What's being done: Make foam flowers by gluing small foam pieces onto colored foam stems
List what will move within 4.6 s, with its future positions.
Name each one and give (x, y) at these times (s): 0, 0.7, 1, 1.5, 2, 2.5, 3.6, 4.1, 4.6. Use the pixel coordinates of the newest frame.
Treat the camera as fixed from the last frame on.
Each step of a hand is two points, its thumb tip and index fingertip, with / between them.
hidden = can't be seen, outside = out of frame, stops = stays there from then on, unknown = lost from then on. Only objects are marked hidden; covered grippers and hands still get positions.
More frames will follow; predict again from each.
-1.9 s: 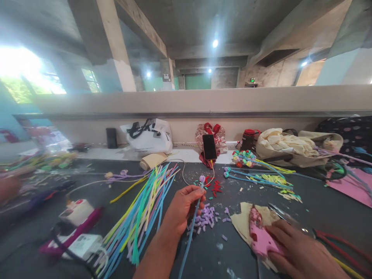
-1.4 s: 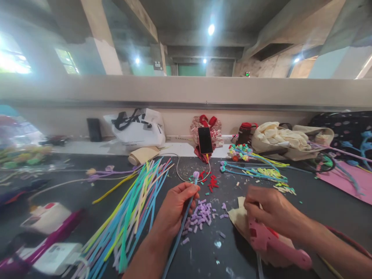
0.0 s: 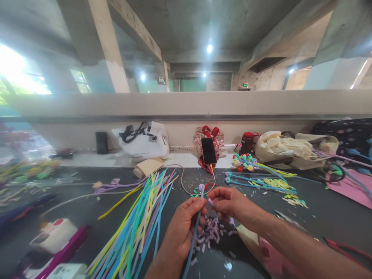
blue stem with purple flower head: (196, 223) (202, 223) (199, 224) (196, 225) (199, 224) (201, 226) (220, 220) (223, 225) (223, 223)
small purple foam piece: (210, 201) (212, 197) (208, 204) (206, 203) (207, 204) (210, 206) (225, 214) hidden hidden
left hand: (205, 201)/(205, 206) (206, 202)/(207, 204) (206, 201)/(206, 205) (205, 200)/(204, 204) (209, 203)/(206, 207) (211, 208)/(208, 209) (222, 226)/(220, 233) stops
right hand: (213, 207)/(209, 201) (212, 202)/(213, 204) (211, 207)/(207, 210) (208, 205)/(210, 211) (210, 206)/(210, 210) (210, 206)/(212, 209) (227, 210)/(229, 216) (226, 214)/(229, 221) (226, 213)/(228, 219)

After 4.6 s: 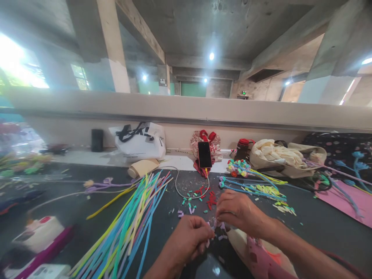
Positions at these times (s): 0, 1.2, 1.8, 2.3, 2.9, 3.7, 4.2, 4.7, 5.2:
blue stem with purple flower head: (213, 227) (210, 223) (209, 221) (195, 219) (195, 219) (190, 216) (192, 216) (189, 219) (189, 220)
left hand: (213, 232)/(211, 240) (212, 226)/(208, 237) (211, 223)/(206, 233) (202, 208)/(202, 214) (203, 206)/(200, 219) (194, 204)/(196, 198) (193, 203)/(194, 200) (192, 202)/(191, 203) (193, 205)/(192, 206)
right hand: (217, 217)/(219, 223) (216, 213)/(218, 216) (221, 207)/(212, 207) (211, 212)/(207, 214) (203, 205)/(205, 213) (195, 198)/(195, 205) (197, 198)/(200, 206) (190, 203)/(192, 212) (191, 206)/(194, 214)

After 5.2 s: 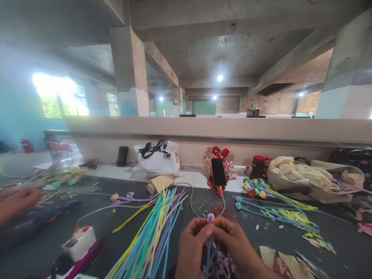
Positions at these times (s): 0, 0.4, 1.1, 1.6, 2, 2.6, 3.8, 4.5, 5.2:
blue stem with purple flower head: (209, 243) (209, 239) (204, 252) (206, 258) (202, 251) (206, 251) (205, 250) (226, 241) (201, 242)
left hand: (212, 226)/(210, 227) (212, 223)/(209, 225) (211, 222)/(210, 230) (215, 226)/(214, 236) (211, 222)/(209, 230) (216, 225)/(212, 232) (216, 227)/(213, 229) (231, 238)/(224, 245) (213, 214)/(211, 220)
right hand: (210, 227)/(213, 236) (214, 223)/(214, 229) (239, 244)/(235, 241) (258, 254)/(251, 253) (261, 260)/(251, 258) outside (252, 267)/(247, 271) (238, 244)/(226, 223) (228, 234)/(222, 238)

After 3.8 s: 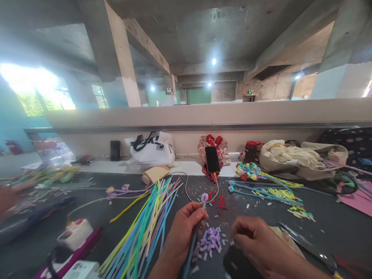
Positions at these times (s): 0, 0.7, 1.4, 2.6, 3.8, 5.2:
blue stem with purple flower head: (195, 231) (215, 221) (191, 224) (208, 223) (214, 227) (218, 231)
left hand: (205, 210)/(203, 212) (219, 218)/(214, 225) (202, 199)/(201, 204) (215, 209)/(214, 220) (220, 209)/(219, 213) (223, 213)/(225, 226)
right hand: (239, 241)/(235, 245) (226, 223)/(215, 206) (218, 215)/(213, 219) (227, 214)/(226, 213) (224, 213)/(220, 216) (227, 216)/(228, 222)

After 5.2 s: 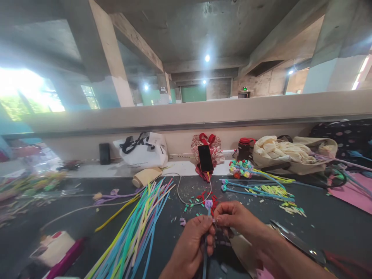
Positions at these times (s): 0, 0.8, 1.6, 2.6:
blue stem with purple flower head: (206, 236) (203, 229) (203, 225) (203, 238)
left hand: (212, 216)/(213, 230) (209, 214)/(210, 227) (209, 212)/(212, 219) (213, 216)/(212, 228)
right hand: (215, 219)/(217, 225) (214, 215)/(213, 217) (213, 215)/(213, 219) (233, 211)/(229, 213)

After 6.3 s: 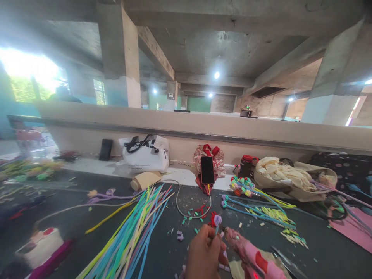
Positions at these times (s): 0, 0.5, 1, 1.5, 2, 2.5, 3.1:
blue stem with purple flower head: (216, 232) (214, 230) (232, 249) (227, 245) (247, 276) stops
small purple foam piece: (221, 234) (220, 231) (241, 258) (254, 252) hidden hidden hidden
left hand: (219, 237)/(220, 241) (219, 230)/(218, 236) (240, 253)/(234, 265) (238, 247)/(243, 268) outside outside outside

